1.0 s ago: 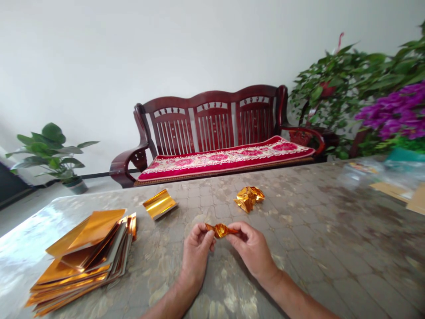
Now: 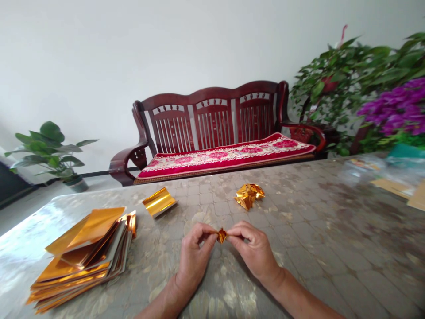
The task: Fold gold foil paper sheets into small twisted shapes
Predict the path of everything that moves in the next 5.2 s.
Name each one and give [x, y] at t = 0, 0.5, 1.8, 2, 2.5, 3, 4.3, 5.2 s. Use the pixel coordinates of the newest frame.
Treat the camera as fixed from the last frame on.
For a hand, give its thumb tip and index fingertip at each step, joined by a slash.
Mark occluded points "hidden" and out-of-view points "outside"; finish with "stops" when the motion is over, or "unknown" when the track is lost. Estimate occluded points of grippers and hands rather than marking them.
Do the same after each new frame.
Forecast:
gold foil ingot: [222, 236] [223, 239] [221, 235] [220, 228] stops
left hand: [215, 233]/[217, 236] [219, 239]/[221, 241] [215, 233]/[219, 238] [212, 227]/[216, 230] [213, 229]/[218, 229] [212, 226]/[217, 226] [211, 225]/[213, 229] [210, 229]/[212, 230]
right hand: [228, 235]/[226, 239] [227, 239]/[226, 243] [224, 234]/[222, 237] [229, 227]/[225, 227] [232, 227]/[227, 227] [234, 228]/[227, 221] [233, 228]/[227, 220] [238, 231]/[227, 221]

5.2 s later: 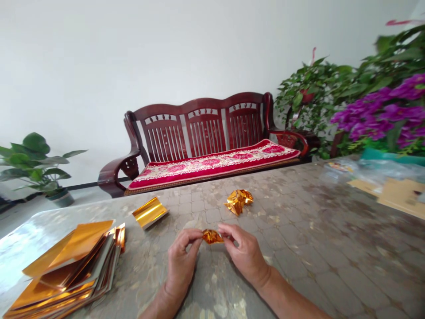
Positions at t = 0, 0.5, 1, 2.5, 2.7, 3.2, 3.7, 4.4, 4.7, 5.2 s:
left hand: [200, 237]/[203, 238] [201, 235]/[203, 235] [202, 236]/[204, 227] [210, 241]/[216, 242] [211, 241]/[216, 243] [209, 240]/[215, 239] [205, 238]/[211, 227] [202, 239]/[205, 230] [207, 242]/[211, 238] [206, 246]/[217, 246]
right hand: [227, 237]/[217, 227] [223, 241]/[218, 225] [225, 232]/[219, 222] [223, 238]/[214, 241] [220, 242]/[214, 243] [228, 235]/[220, 231] [227, 235]/[218, 227] [226, 236]/[215, 230] [227, 235]/[217, 234] [226, 239]/[212, 246]

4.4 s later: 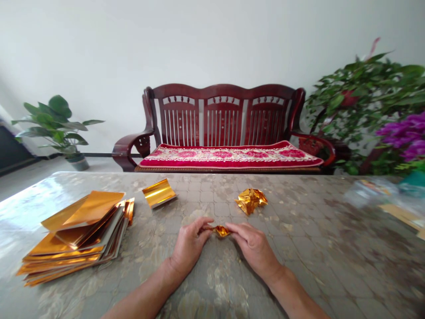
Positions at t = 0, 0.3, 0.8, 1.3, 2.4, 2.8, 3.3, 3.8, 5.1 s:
left hand: [209, 231]/[213, 223] [214, 235]/[219, 232] [213, 238]/[223, 241] [215, 237]/[222, 244] [215, 235]/[220, 241] [213, 231]/[219, 229] [212, 230]/[214, 214] [204, 233]/[211, 215] [201, 227]/[202, 213]
right hand: [235, 233]/[224, 225] [235, 233]/[226, 229] [235, 237]/[220, 241] [237, 238]/[219, 235] [234, 240]/[224, 245] [239, 235]/[228, 216] [239, 233]/[231, 211] [243, 234]/[235, 212] [261, 216]/[258, 206]

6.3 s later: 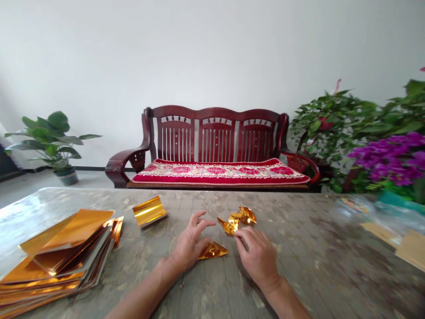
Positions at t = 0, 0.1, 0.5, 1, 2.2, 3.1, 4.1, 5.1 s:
gold foil ingot: [212, 251] [212, 251] [212, 251] [212, 251] [226, 254] [238, 260] [243, 245] [233, 218]
gold foil ingot: [228, 227] [224, 229] [221, 239] [225, 231] [245, 223] [251, 219] stops
left hand: [205, 239]/[216, 226] [210, 243]/[221, 232] [211, 236]/[217, 239] [209, 234]/[212, 218] [210, 247]/[215, 238] [227, 252]/[231, 238] [225, 247]/[227, 250] [222, 228]/[223, 232]
right hand: [239, 235]/[236, 237] [236, 237]/[232, 238] [231, 242]/[227, 244] [235, 240]/[229, 240] [248, 235]/[241, 230] [255, 230]/[252, 225] [255, 226]/[250, 220] [248, 228]/[243, 223]

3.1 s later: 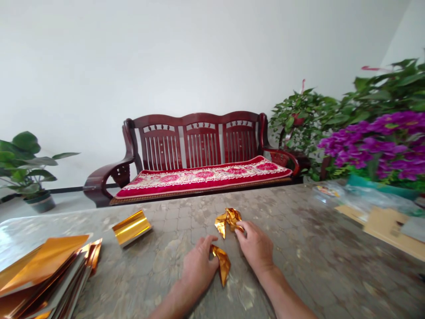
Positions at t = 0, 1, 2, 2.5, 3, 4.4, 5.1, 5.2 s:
gold foil ingot: [222, 263] [226, 248] [214, 222] [215, 222] [212, 221] [217, 222] stops
gold foil ingot: [231, 218] [231, 218] [231, 218] [231, 218] [231, 218] [231, 218] [236, 213] [239, 212]
left hand: [214, 257]/[217, 241] [212, 252]/[214, 255] [208, 233]/[209, 237] [209, 235]/[210, 239] [207, 235]/[209, 239] [212, 239]/[213, 245] [210, 234]/[212, 241] [210, 235]/[212, 240]
right hand: [240, 229]/[237, 225] [239, 225]/[235, 220] [233, 229]/[228, 224] [235, 227]/[228, 222] [239, 229]/[229, 217] [216, 242]/[214, 241] [245, 224]/[243, 222] [250, 222]/[248, 220]

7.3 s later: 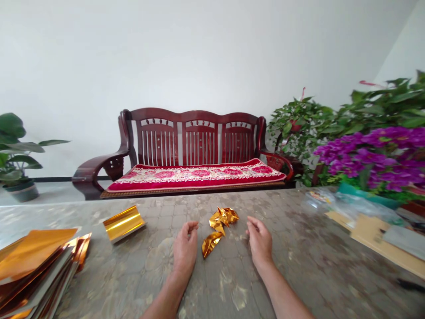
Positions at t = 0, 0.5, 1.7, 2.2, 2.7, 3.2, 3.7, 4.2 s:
gold foil ingot: [232, 214] [233, 215] [249, 214] stops
right hand: [250, 221]/[247, 217] [236, 209]/[234, 208] [255, 214]/[254, 211] [240, 222]/[236, 215] [235, 217]/[233, 217] [238, 218]/[235, 218] [236, 221]/[233, 221] [236, 222]/[232, 220]

